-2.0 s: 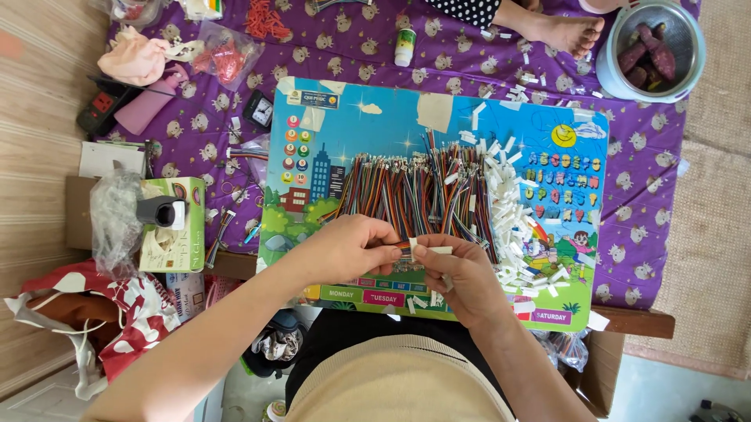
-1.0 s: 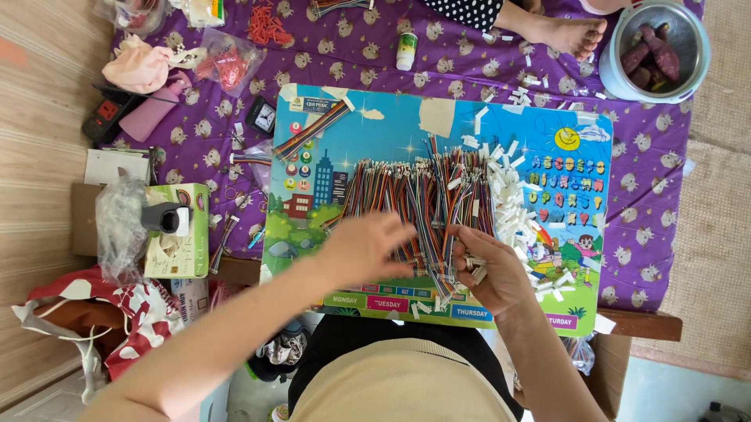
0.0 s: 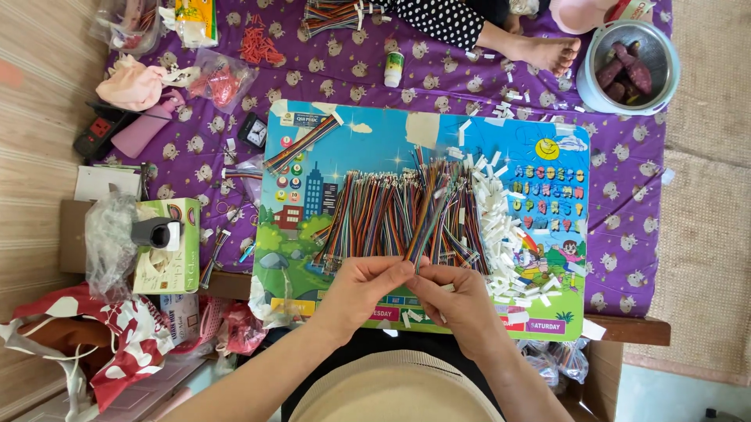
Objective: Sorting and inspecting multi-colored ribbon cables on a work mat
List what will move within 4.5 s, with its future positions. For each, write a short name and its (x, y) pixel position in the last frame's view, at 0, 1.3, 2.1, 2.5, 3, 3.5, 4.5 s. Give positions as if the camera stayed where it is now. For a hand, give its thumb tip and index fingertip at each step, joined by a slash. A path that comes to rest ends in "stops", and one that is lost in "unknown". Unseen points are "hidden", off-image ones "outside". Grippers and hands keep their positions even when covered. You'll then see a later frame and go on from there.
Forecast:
rainbow ribbon cable: (432, 217) (385, 303) (372, 296) (367, 292) (372, 304) (375, 291) (348, 296)
handful of white plastic connectors: (446, 288) hidden (451, 277) (448, 285) (443, 305) (450, 289) (465, 307)
left hand: (412, 270)/(425, 266) (419, 273)/(426, 272) (416, 265)/(419, 269) (405, 271)/(413, 276) (418, 292)/(424, 298) (414, 296)/(417, 304) (405, 296)/(406, 302)
right hand: (407, 274)/(424, 307) (432, 240)/(419, 252) (443, 232)/(414, 229) (440, 258)/(422, 239) (423, 278)/(409, 271) (424, 294)/(415, 277) (434, 290)/(421, 270)

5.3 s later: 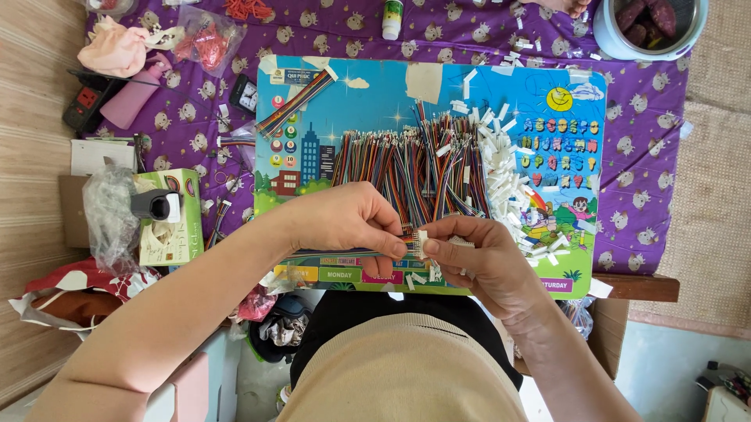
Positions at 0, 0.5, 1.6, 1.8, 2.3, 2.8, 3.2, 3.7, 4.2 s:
rainbow ribbon cable: (346, 252) (352, 255) (393, 238) (389, 232) (370, 213) (291, 107) stops
rainbow ribbon cable: hidden hidden hidden hidden hidden (419, 220) (401, 209) (407, 185) (395, 189)
handful of white plastic connectors: (460, 244) (448, 246) (456, 243) (447, 239) (441, 230) (439, 255) (438, 274) (448, 262) (445, 266)
left hand: (403, 254)/(407, 258) (403, 250)/(405, 260) (399, 247)/(390, 268) (394, 244)/(386, 267) (388, 217)/(389, 229) (380, 254)/(380, 225) (397, 257)/(398, 251) (410, 245)/(418, 241) (409, 193)/(419, 195)
right hand: (426, 251)/(420, 238) (416, 250)/(414, 243) (424, 244)/(422, 237) (416, 241)/(415, 236) (411, 226)/(404, 218) (420, 228)/(416, 235) (413, 243)/(401, 253) (401, 261)/(401, 267) (405, 267)/(409, 277)

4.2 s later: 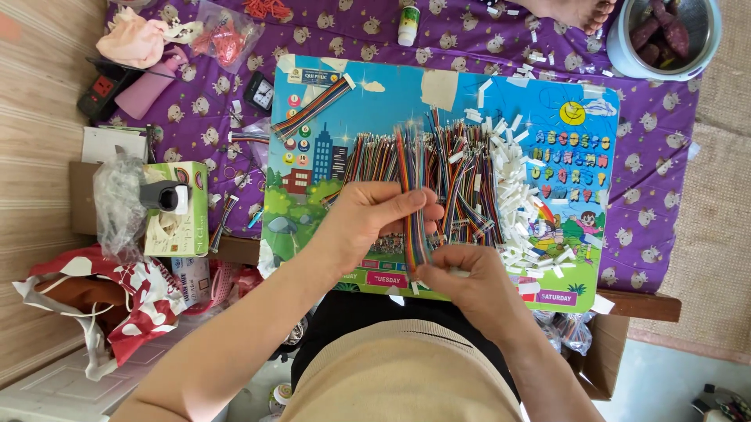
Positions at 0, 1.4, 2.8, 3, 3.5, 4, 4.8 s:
rainbow ribbon cable: (412, 193) (396, 270) (380, 275) (380, 275) (377, 276) (377, 260) (360, 258)
left hand: (427, 197)/(436, 200) (438, 233)/(441, 231) (426, 240)/(427, 239) (427, 239)/(427, 242) (426, 240)/(426, 243) (427, 229)/(431, 236) (411, 241)/(416, 243)
right hand: (417, 270)/(420, 281) (451, 201)/(438, 212) (425, 200)/(416, 217) (431, 204)/(416, 216) (436, 212)/(425, 222) (437, 197)/(424, 208) (424, 243)/(412, 258)

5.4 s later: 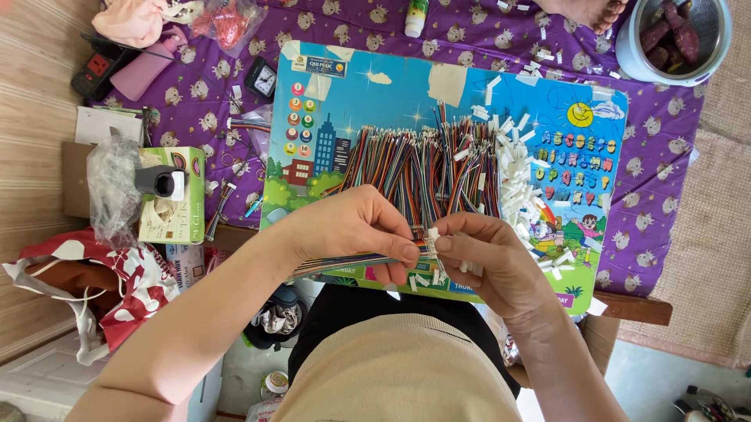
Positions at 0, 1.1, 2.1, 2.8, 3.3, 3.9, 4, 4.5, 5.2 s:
rainbow ribbon cable: (358, 258) (355, 253) (354, 253) (389, 235) (410, 226) (403, 224) (395, 228) (306, 117) (306, 117)
rainbow ribbon cable: hidden hidden hidden hidden hidden hidden hidden (433, 226) (395, 187)
handful of white plastic connectors: (469, 267) (477, 273) (469, 241) (470, 238) (463, 239) (455, 240) (447, 241) (480, 230) (463, 250)
left hand: (417, 258)/(417, 265) (416, 258)/(416, 267) (416, 249)/(417, 263) (417, 237)/(422, 257) (414, 235)/(408, 257) (407, 233)/(400, 253) (406, 236)/(402, 256) (375, 208)/(351, 205) (410, 242)/(420, 238)
right hand: (440, 246)/(430, 236) (445, 258)/(432, 238) (438, 247)/(430, 237) (434, 237)/(436, 229) (429, 237)/(429, 230) (423, 234)/(420, 228) (414, 239)/(412, 231) (474, 198)/(455, 203) (409, 251)/(400, 250)

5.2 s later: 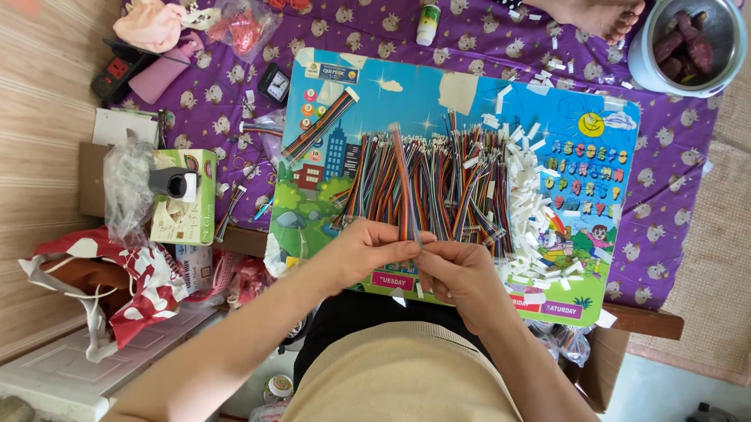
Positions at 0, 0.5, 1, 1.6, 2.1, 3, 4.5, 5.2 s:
rainbow ribbon cable: (406, 193) (414, 198) (406, 260) (405, 271) (385, 277) (379, 256) (412, 246) (382, 262)
handful of white plastic connectors: (473, 258) (460, 272) hidden hidden hidden (456, 242) (442, 254) (460, 258)
left hand: (420, 248)/(430, 245) (431, 194)/(442, 192) (457, 214)/(458, 226) (451, 236)/(453, 239) (439, 237)/(436, 240) (425, 237)/(430, 242) (449, 213)/(458, 213) (430, 247)/(439, 249)
right hand: (418, 257)/(409, 256) (427, 260)/(423, 270) (475, 208)/(453, 210) (460, 207)/(446, 207) (446, 216)/(438, 211) (452, 234)/(436, 210) (443, 227)/(436, 225) (442, 232)/(437, 226)

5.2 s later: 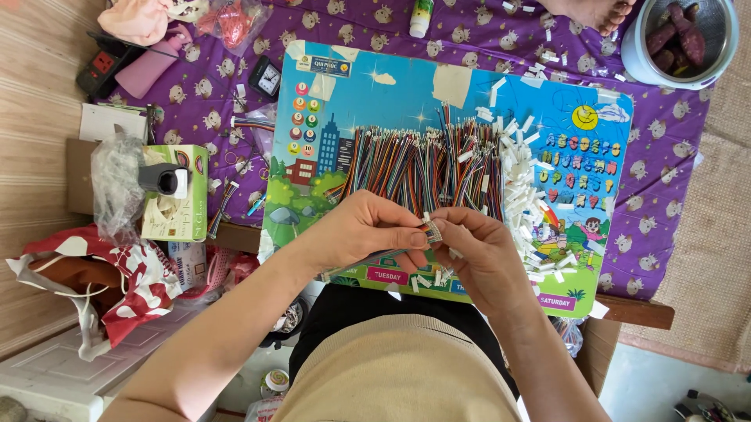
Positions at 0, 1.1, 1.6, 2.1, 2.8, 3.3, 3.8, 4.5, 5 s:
rainbow ribbon cable: (375, 258) (363, 253) (375, 243) (368, 244) (396, 223) (408, 229) (354, 225) (336, 90) (336, 90)
rainbow ribbon cable: hidden hidden hidden hidden hidden hidden hidden (436, 225) (401, 163)
handful of white plastic connectors: (454, 252) (483, 251) (483, 247) (477, 244) (474, 239) (469, 238) (466, 238) (457, 237) hidden
left hand: (424, 242)/(432, 244) (416, 253)/(423, 260) (419, 250)/(424, 263) (417, 242)/(419, 261) (408, 234)/(396, 255) (408, 227)/(399, 244) (402, 222)/(393, 241) (362, 207)/(334, 205) (405, 225)/(412, 216)
right hand: (435, 226)/(430, 220) (450, 252)/(436, 238) (444, 251)/(436, 239) (434, 242)/(434, 232) (430, 231)/(432, 224) (427, 235)/(426, 227) (423, 237)/(424, 231) (446, 205)/(433, 205) (403, 234)/(392, 230)

